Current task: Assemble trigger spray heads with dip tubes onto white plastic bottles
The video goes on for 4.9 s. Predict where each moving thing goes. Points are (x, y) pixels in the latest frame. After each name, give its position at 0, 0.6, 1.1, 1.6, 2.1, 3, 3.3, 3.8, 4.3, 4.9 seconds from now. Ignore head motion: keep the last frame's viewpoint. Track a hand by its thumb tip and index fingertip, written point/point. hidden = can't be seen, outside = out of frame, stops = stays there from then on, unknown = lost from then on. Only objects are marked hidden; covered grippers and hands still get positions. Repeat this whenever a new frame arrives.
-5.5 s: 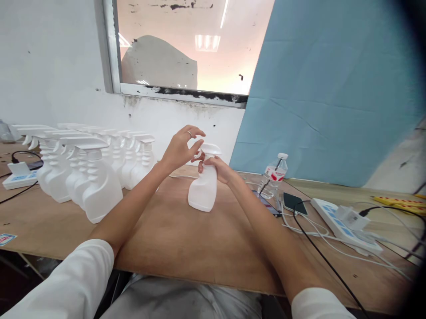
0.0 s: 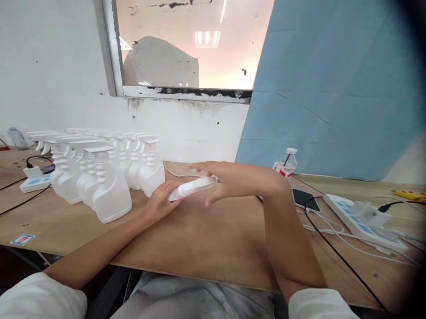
white plastic spray bottle: (178, 192) (187, 191) (184, 193) (207, 188) (205, 170) (208, 160) (218, 162) (222, 161) stops
white trigger spray head: (198, 184) (216, 162) (209, 146) (212, 148) (213, 139) (257, 166) (236, 181) (232, 181) (227, 181) (212, 184)
thin dip tube: hidden hidden hidden hidden hidden (264, 215) (261, 226) (264, 227) (267, 231) (264, 225)
left hand: (183, 198)/(185, 186) (181, 193)/(179, 185) (174, 183)/(178, 184) (201, 194)/(200, 186) (198, 176)/(197, 170) (205, 167)/(202, 162) (213, 175)/(213, 169) (219, 179)/(220, 172) (226, 179)/(226, 183) (210, 183)/(211, 182)
right hand: (204, 204)/(188, 173) (212, 174)/(218, 170) (204, 156)/(209, 153) (208, 158)/(211, 136) (213, 143)/(213, 142) (255, 169)/(248, 170) (236, 183)/(234, 187) (234, 184)/(236, 189) (226, 187)/(227, 191) (279, 189)/(281, 191)

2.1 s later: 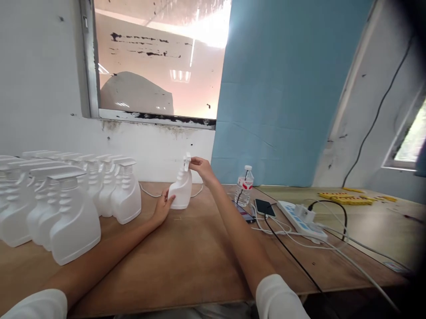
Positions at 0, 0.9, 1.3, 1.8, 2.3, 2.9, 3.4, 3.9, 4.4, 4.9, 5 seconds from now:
white plastic spray bottle: (181, 189) (185, 179) (194, 180) stops
white trigger spray head: (187, 160) (225, 183) (210, 197) (206, 197) (202, 198) (189, 202) (186, 201) (185, 202) (185, 203) (187, 205) (188, 206)
thin dip tube: hidden (221, 224) (222, 234) (222, 233) (223, 237) (221, 232) stops
small screwdriver with dark cap: hidden hidden hidden hidden hidden hidden hidden (245, 221) (228, 195) (215, 212) (213, 212)
left hand: (175, 195)/(174, 189) (183, 185)/(179, 181) (190, 193)/(190, 187) (196, 197)/(196, 190) (201, 196)/(202, 199) (187, 201)/(187, 201) (186, 202)/(188, 199) (189, 198)/(187, 200) (189, 197)/(186, 200) (191, 199)/(189, 204) (192, 200)/(190, 204)
right hand: (186, 164)/(187, 163) (223, 185)/(218, 186) (209, 199)/(209, 203) (207, 200)/(211, 205) (201, 204)/(203, 208) (245, 201)/(247, 203) unknown

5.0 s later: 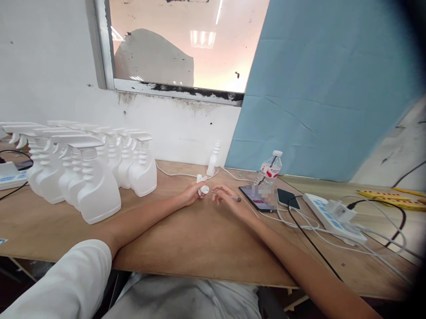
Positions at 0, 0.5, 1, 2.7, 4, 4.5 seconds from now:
white trigger spray head: (203, 187) (203, 187) (204, 187) (211, 191) (218, 196) (218, 196)
small screwdriver with dark cap: (231, 197) (226, 201) (229, 198) hidden (231, 196) (217, 209)
white trigger spray head: (140, 137) (140, 137) (140, 137) (140, 137) (140, 137) (158, 141)
left hand: (208, 181)/(205, 186) (209, 183)/(204, 185) (208, 185)/(201, 187) (206, 194)/(210, 189) (216, 192)/(220, 184) (161, 131)/(158, 124)

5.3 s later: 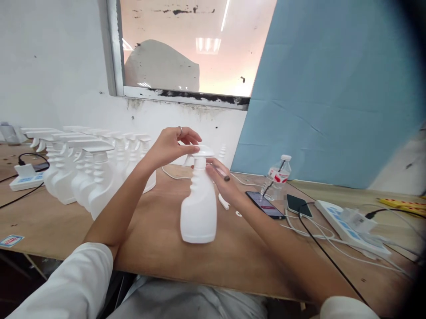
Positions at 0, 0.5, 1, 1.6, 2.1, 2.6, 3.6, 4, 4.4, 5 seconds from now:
small screwdriver with dark cap: (220, 172) (218, 164) (228, 157) (261, 150) (268, 141) (280, 141) (278, 179) (262, 188) (244, 198) (260, 195)
white plastic spray bottle: (199, 208) (188, 184) (193, 175) (209, 171) (213, 166) (199, 161) (212, 163) stops
white trigger spray head: (199, 152) (211, 146) (223, 141) (245, 126) (254, 122) (275, 111) (268, 171) (249, 178) (220, 199) (212, 195)
thin dip tube: hidden hidden hidden hidden hidden (244, 135) (260, 220) (261, 230) (268, 245) (259, 227)
left hand: (198, 148)/(200, 142) (199, 154)/(196, 158) (203, 186)/(206, 159) (199, 180)/(209, 168) (197, 172)/(205, 165) (187, 162)/(195, 175) (211, 175)/(207, 170) (211, 174)/(210, 170) (226, 190)/(227, 191) (218, 182)/(216, 189)
right hand: (205, 168)/(200, 165) (202, 154)/(209, 154) (211, 148)/(221, 151) (240, 140)/(228, 135) (245, 138)/(244, 131) (260, 135)/(255, 126) (266, 179)/(266, 179) (251, 184)/(256, 187) (227, 196)/(228, 198) (246, 184)/(238, 183)

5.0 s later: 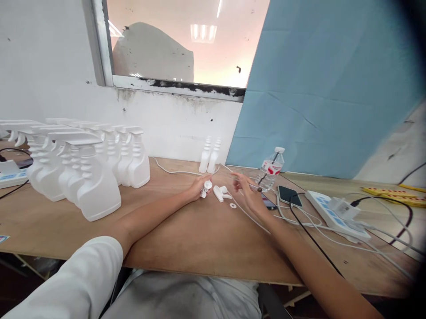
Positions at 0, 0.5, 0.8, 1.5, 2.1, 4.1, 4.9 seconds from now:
small screwdriver with dark cap: (253, 187) (234, 197) (235, 197) (225, 204) (254, 186) (240, 187) (251, 137)
white spray bottle with trigger head: (97, 183) (97, 183) (97, 183) (97, 183) (97, 183) (107, 176) (205, 155)
left hand: (213, 175)/(211, 182) (218, 179)/(212, 184) (217, 179)/(211, 184) (215, 176)/(211, 185) (208, 176)/(208, 179) (125, 138)/(122, 139) (204, 143)/(206, 121)
right hand: (239, 177)/(232, 175) (222, 195)/(222, 197) (221, 193)/(221, 196) (214, 198)/(207, 192) (241, 179)/(232, 186) (227, 182)/(226, 194) (222, 127)/(221, 131)

